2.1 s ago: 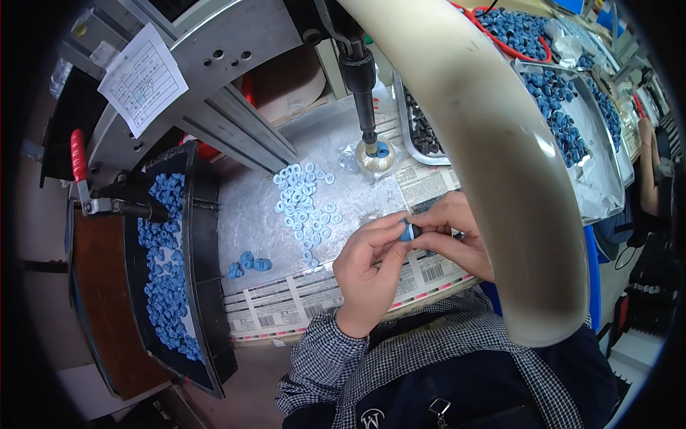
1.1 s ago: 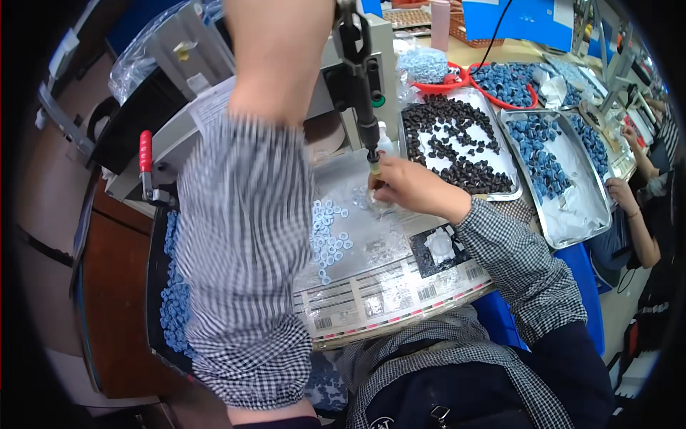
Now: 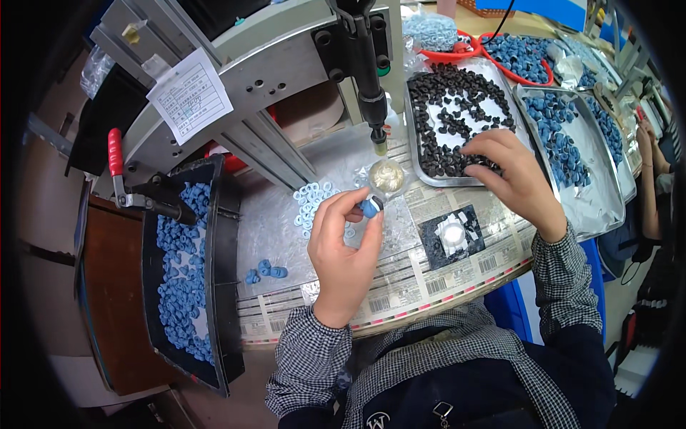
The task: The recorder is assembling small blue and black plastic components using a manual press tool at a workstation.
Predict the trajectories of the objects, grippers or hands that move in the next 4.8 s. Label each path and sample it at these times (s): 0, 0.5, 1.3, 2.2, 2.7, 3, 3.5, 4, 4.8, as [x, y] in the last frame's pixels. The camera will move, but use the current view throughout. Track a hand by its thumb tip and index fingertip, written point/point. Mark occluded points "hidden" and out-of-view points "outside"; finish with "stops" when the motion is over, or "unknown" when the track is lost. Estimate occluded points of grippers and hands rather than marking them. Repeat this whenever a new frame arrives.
blue and black plastic assembly: [371, 206] [386, 173] stops
small black plastic plug: hidden hidden hidden [480, 97] hidden hidden hidden [424, 233] [449, 239]
light blue plastic ring: hidden hidden hidden hidden hidden hidden [381, 234] [418, 243] hidden
left hand: [375, 215]/[360, 187] [388, 179]/[380, 166] [397, 181]/[372, 154] [352, 184]/[337, 164] [309, 238]/[307, 230] [337, 221]/[337, 217] [378, 236]/[378, 224] [407, 243]/[412, 231] [308, 254]/[310, 242]
right hand: [475, 168]/[474, 149] [462, 178]/[460, 161] unknown

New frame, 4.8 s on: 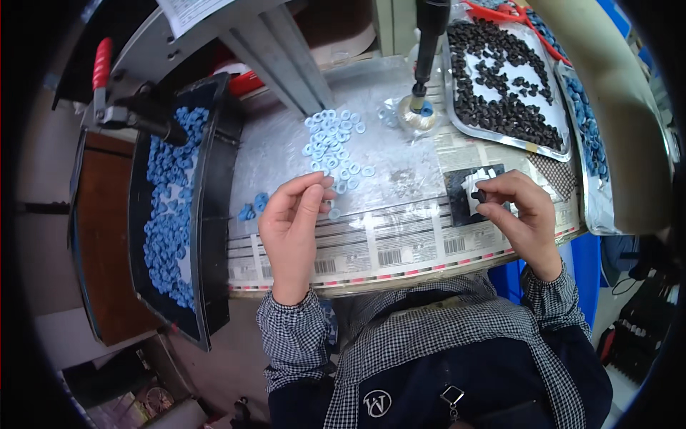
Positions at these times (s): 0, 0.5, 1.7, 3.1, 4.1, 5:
blue plastic cap: [277, 207] [277, 207] [277, 207] [393, 202] [421, 200] [432, 206]
small black plastic plug: [479, 195] [475, 220] [441, 203] [501, 179] [476, 191] [443, 206]
light blue plastic ring: [333, 213] [332, 215] [433, 202] [504, 171] [471, 190] [438, 206]
left hand: [316, 188]/[320, 174] [321, 226]/[324, 219] [422, 206]/[426, 190] [367, 213]/[378, 181] [418, 209]/[421, 186] [425, 223]/[419, 202]
right hand: [479, 215]/[478, 189] [473, 233]/[471, 207] [443, 212]/[444, 195] [507, 185]/[507, 163] [474, 206]/[473, 182] [445, 222]/[438, 192]

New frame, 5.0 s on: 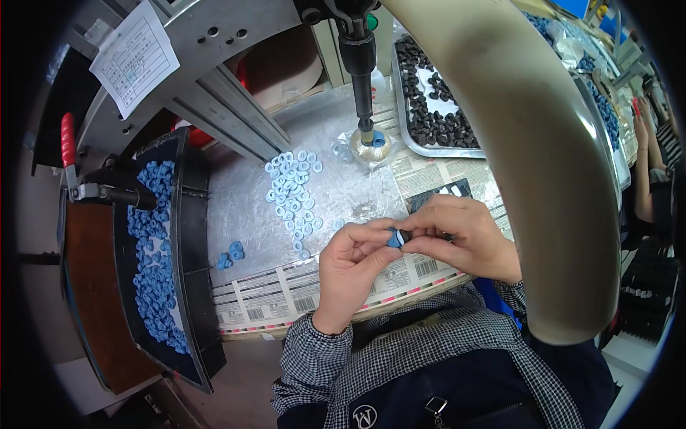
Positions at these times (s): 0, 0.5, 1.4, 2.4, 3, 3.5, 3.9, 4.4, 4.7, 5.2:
white press lever handle: [531, 134] [531, 134] hidden hidden hidden [430, 73] [529, 111] stops
blue plastic cap: [394, 238] [339, 191] [188, 64] [377, 138] stops
small black plastic plug: [405, 236] [345, 180] hidden [367, 138] [367, 134] hidden hidden hidden hidden hidden
small black plastic plug: hidden hidden hidden hidden hidden hidden [488, 93] [483, 91] [480, 91] [466, 188]
light blue plastic ring: [400, 237] [342, 183] [213, 65] hidden hidden hidden hidden hidden hidden hidden
light blue plastic ring: [339, 224] [339, 224] [339, 224] [339, 224] [339, 224] [339, 224] [339, 224] [339, 224] [356, 222] [383, 219]
left hand: [391, 254]/[381, 236] [360, 210]/[349, 160] [213, 96]/[196, 29] [373, 147]/[367, 125] [377, 148]/[351, 114] [363, 153]/[349, 123] [271, 183]/[262, 159] [331, 227]/[329, 214] [338, 231]/[336, 221] [377, 224]/[385, 209]
right hand: [410, 251]/[399, 224] [483, 171]/[477, 140] [373, 149]/[373, 127] [570, 120]/[573, 103] unknown

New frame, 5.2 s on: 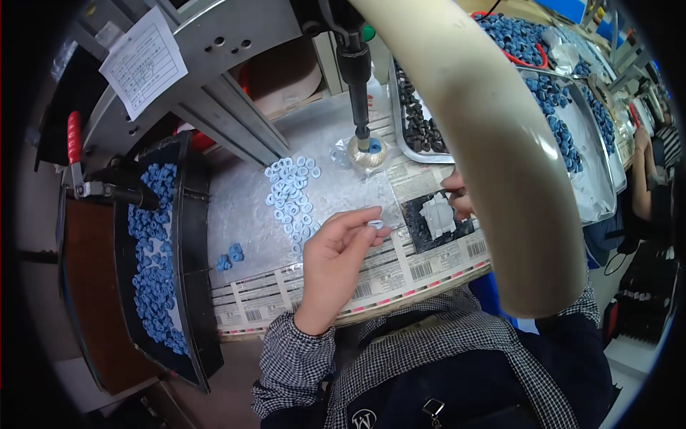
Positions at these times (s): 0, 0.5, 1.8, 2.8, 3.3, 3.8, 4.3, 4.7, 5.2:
blue plastic cap: [236, 252] [236, 252] [262, 244] [393, 229] [390, 231] [335, 170] [316, 143] [299, 118] [367, 146]
small black plastic plug: [456, 193] [398, 227] [461, 184] [405, 227] [399, 230] hidden hidden hidden hidden
light blue plastic ring: [375, 224] [391, 228] [453, 186] [400, 228] [394, 231] hidden hidden hidden hidden
left hand: [370, 229]/[378, 214] [383, 235]/[381, 215] [272, 253]/[263, 232] [394, 241]/[388, 213] [394, 244]/[386, 211] [335, 188]/[324, 153] unknown
right hand: [457, 205]/[446, 181] [411, 236]/[400, 218] [460, 196]/[456, 178] [413, 239]/[408, 216] [407, 242]/[405, 223] [464, 160]/[457, 132] [365, 154]/[356, 134] [546, 122]/[544, 109] [510, 66]/[503, 38]

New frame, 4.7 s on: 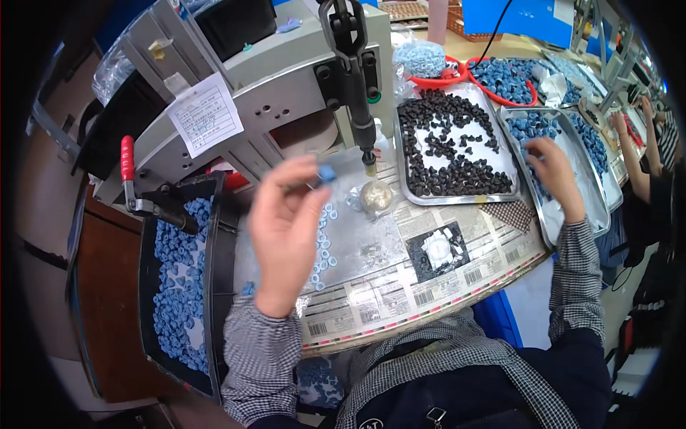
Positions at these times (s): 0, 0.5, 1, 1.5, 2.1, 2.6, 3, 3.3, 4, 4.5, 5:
white press lever handle: hidden hidden [346, 3] [478, 183] stops
blue plastic cap: [326, 173] [375, 193] stops
small black plastic plug: hidden hidden hidden hidden hidden [455, 137] [459, 160] [463, 189] [436, 226] [393, 255] [398, 255]
light blue plastic ring: hidden hidden hidden hidden hidden hidden hidden hidden [311, 236] [385, 253] [393, 257]
left hand: [320, 189]/[310, 163] [374, 202]/[370, 187] [379, 203]/[357, 178] [375, 203]/[358, 180] [389, 233]/[371, 193] [249, 291]/[239, 281] [275, 272]/[267, 262] [320, 242]/[319, 234] [310, 240]/[313, 234] [381, 256]/[384, 244] [385, 259]/[390, 250]
right hand: [532, 158]/[529, 146] [486, 117]/[480, 94] outside [447, 159]/[443, 90] [474, 114]/[472, 114] [462, 134]/[456, 126] [491, 140]/[487, 131] [468, 203]/[461, 182] [442, 233]/[433, 218] [401, 265]/[392, 247] [405, 265]/[395, 246]

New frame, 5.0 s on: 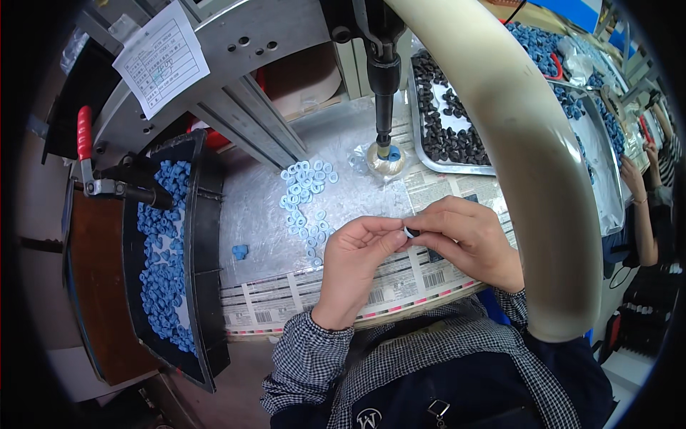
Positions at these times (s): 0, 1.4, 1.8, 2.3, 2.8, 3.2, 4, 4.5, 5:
blue plastic cap: [239, 252] [352, 249] [384, 245] [403, 235] [403, 239] [404, 243] [370, 195] [347, 162] [389, 153]
small black plastic plug: [414, 231] hidden [449, 216] [430, 233] [412, 239] [412, 242] hidden hidden hidden
light blue plastic ring: [407, 232] hidden [443, 216] [424, 234] [407, 239] [408, 243] hidden hidden hidden
left hand: [397, 233]/[403, 222] [360, 260]/[352, 234] [383, 257]/[380, 235] [405, 248]/[396, 219] [405, 249]/[395, 212] [402, 250]/[404, 214] unknown
right hand: [421, 243]/[411, 220] [461, 233]/[463, 220] [452, 227]/[451, 210] [433, 246]/[429, 222] [418, 252]/[409, 226] [419, 255]/[415, 232] [395, 160]/[383, 137] [581, 152]/[582, 139] outside

